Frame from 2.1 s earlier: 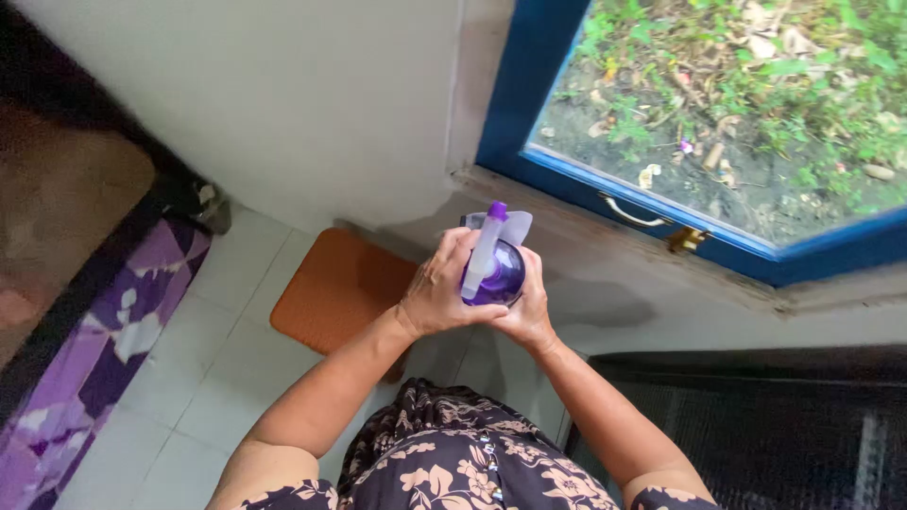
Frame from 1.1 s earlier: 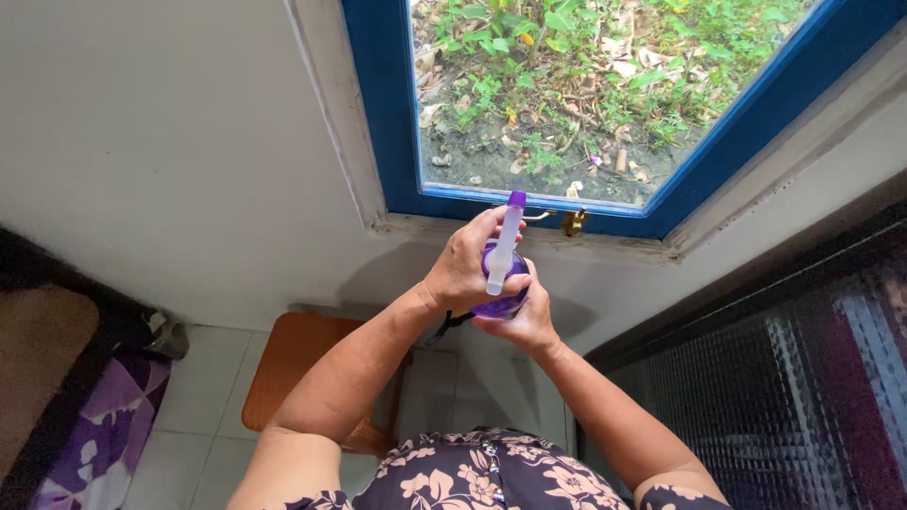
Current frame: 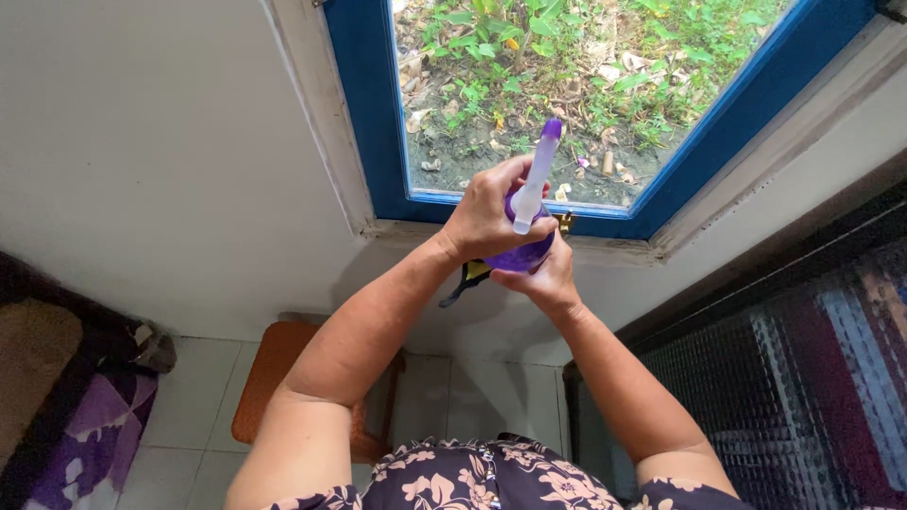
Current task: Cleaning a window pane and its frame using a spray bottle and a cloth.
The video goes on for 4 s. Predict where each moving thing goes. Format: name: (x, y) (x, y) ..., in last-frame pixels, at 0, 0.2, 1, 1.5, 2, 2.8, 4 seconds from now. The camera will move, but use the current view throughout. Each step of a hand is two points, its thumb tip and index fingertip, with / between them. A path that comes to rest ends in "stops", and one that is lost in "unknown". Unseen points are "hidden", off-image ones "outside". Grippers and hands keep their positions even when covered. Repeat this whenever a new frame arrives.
purple spray bottle: (524, 224) (524, 198) (528, 176) (553, 205) (548, 196) (503, 200) (275, 290)
gray microfiber cloth: (476, 271) (488, 256) (656, 147) (665, 140) (670, 137) (621, 144) (359, 236)
left hand: (551, 225)/(548, 158) (553, 201)/(549, 145) (551, 176)/(539, 140) (580, 206)/(572, 156) (573, 197)/(561, 146) (530, 201)/(517, 167) (340, 276)/(299, 238)
right hand: (496, 273)/(519, 218) (507, 264)/(532, 193) (674, 159)/(695, 143) (703, 153)/(721, 121) (709, 155)/(723, 121) (661, 156)/(664, 128) (395, 227)/(372, 216)

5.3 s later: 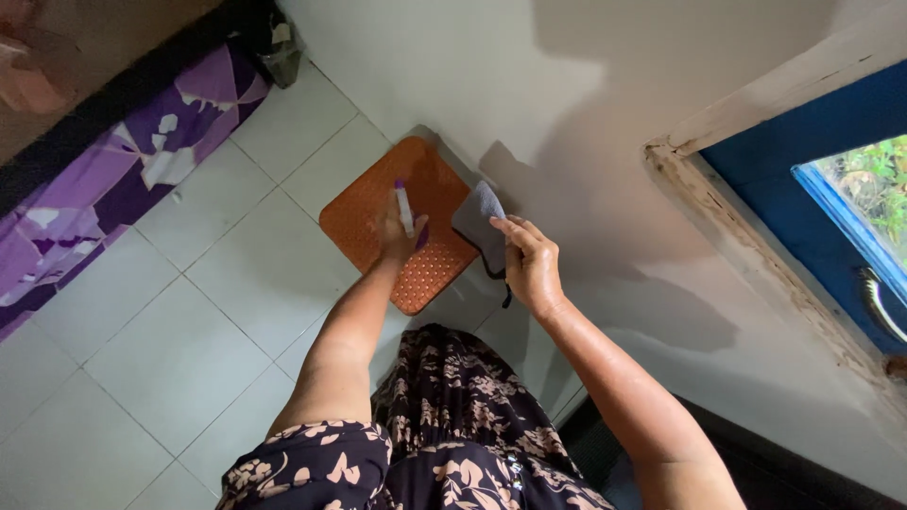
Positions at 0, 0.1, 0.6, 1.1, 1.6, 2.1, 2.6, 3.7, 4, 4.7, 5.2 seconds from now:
purple spray bottle: (410, 224) (410, 222) (409, 225) (441, 249) stops
gray microfiber cloth: (482, 228) (482, 229) (487, 232) (523, 225) (689, 243) (887, 322) outside outside outside outside outside
left hand: (425, 217)/(395, 188) (423, 219)/(394, 189) (423, 225)/(387, 196) (390, 236)/(367, 199) (619, 227)/(651, 159) (868, 288)/outside outside outside outside outside outside
right hand: (513, 238)/(496, 220) (514, 243)/(494, 221) (518, 242)/(501, 223) (558, 233)/(550, 214) (744, 280)/(771, 245) (895, 360)/outside outside outside outside outside outside

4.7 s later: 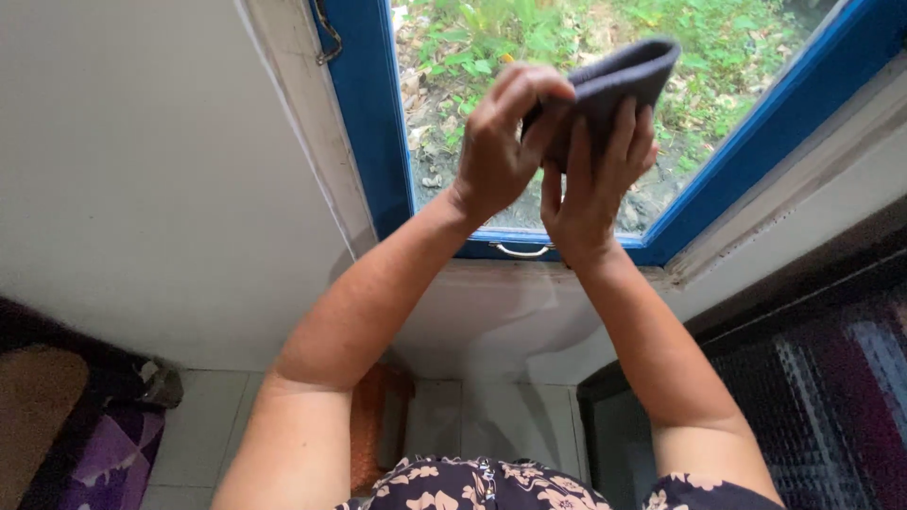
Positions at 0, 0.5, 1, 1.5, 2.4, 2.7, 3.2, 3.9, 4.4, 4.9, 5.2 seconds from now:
gray microfiber cloth: (598, 102) (585, 57) (563, 105) (528, 198) (477, 59) (465, 125) (466, 144) (513, 91) (578, 140) (630, 70) (640, 106)
left hand: (562, 109)/(564, 94) (551, 84)/(568, 54) (524, 130)/(534, 94) (491, 223)/(503, 197) (422, 49)/outside (421, 156)/(433, 125) (426, 177)/(439, 142) (465, 136)/(477, 99) (538, 175)/(555, 138) (582, 83)/(603, 25) (583, 146)/(611, 102)
right hand: (550, 158)/(578, 117) (563, 106)/(574, 54) (552, 150)/(552, 106) (518, 241)/(512, 209) (508, 61)/(488, 2) (487, 174)/(457, 141) (490, 181)/(458, 154) (540, 141)/(496, 118) (594, 174)/(557, 150) (678, 84)/(667, 43) (644, 154)/(631, 113)

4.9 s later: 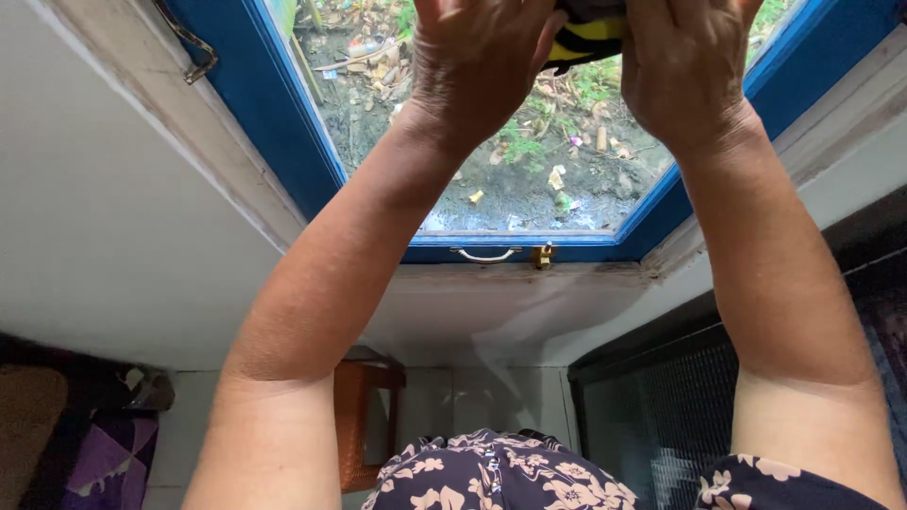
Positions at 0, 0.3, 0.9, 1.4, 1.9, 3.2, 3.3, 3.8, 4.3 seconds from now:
gray microfiber cloth: (588, 21) (606, 62) (610, 114) (682, 27) (583, 167) (471, 165) (473, 185) (534, 206) (585, 119)
left hand: (539, 42)/outside (548, 115)/(567, 61) (556, 156)/(580, 114) (609, 44)/outside (543, 199)/(566, 170) (450, 214)/(452, 174) (451, 232)/(457, 192) (494, 237)/(516, 209) (528, 170)/(551, 132)
right hand: (643, 32)/outside (619, 117)/(599, 71) (625, 153)/(612, 124) (754, 34)/outside (596, 204)/(578, 179) (504, 195)/(478, 174) (502, 215)/(475, 194) (552, 227)/(537, 209) (603, 164)/(595, 123)

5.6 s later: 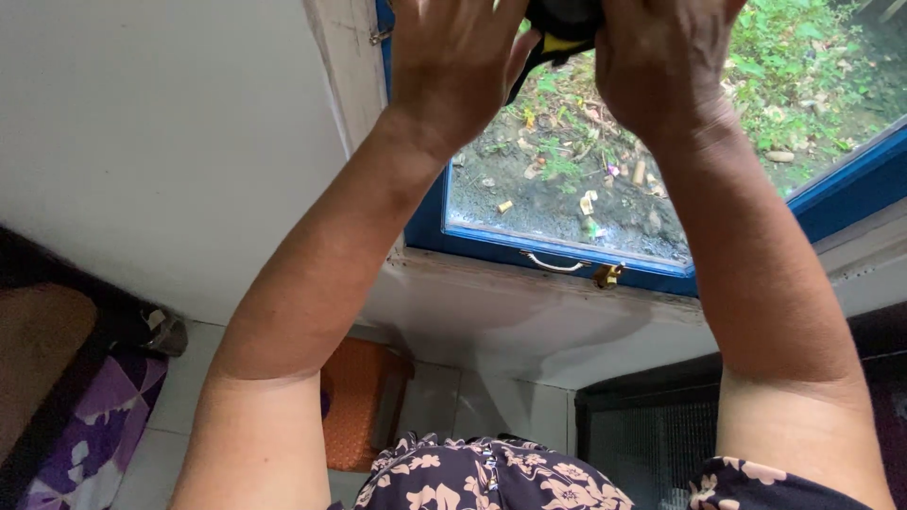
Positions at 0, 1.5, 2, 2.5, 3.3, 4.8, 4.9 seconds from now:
gray microfiber cloth: hidden (549, 29) (526, 164) (660, 75) (622, 206) (658, 244) (656, 239)

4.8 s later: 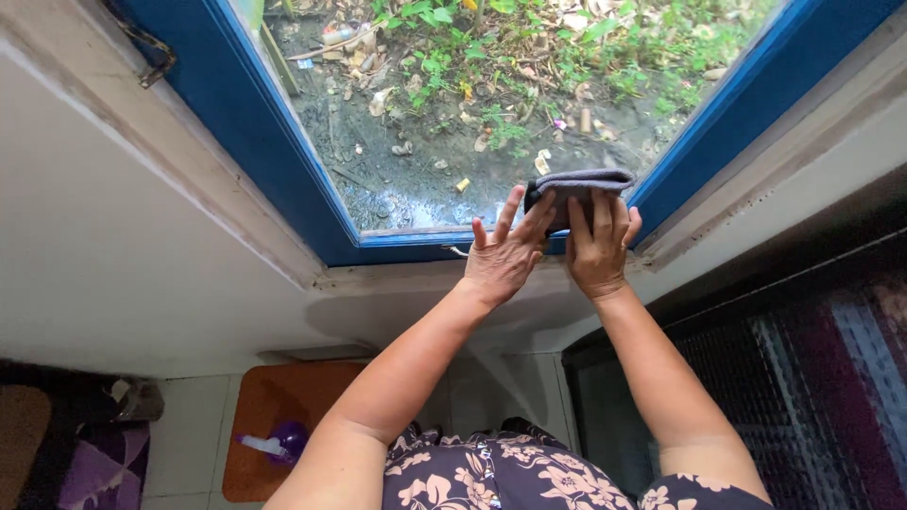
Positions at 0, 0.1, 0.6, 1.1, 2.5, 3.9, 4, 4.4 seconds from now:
gray microfiber cloth: (578, 198) (573, 194) (490, 51) (395, 106) (425, 153) (417, 154) (422, 187) (421, 183)
left hand: (538, 243)/(552, 203) (536, 240)/(548, 198) (473, 138)/(454, 79) (401, 187)/(384, 131) (414, 217)/(415, 178) (390, 231)/(394, 195) (396, 248)/(397, 210) (394, 238)/(381, 192)
right hand: (574, 225)/(575, 198) (569, 222)/(570, 194) (495, 108)/(487, 57) (422, 148)/(396, 116) (450, 189)/(434, 170) (422, 190)/(399, 161) (428, 212)/(408, 191) (425, 213)/(408, 189)

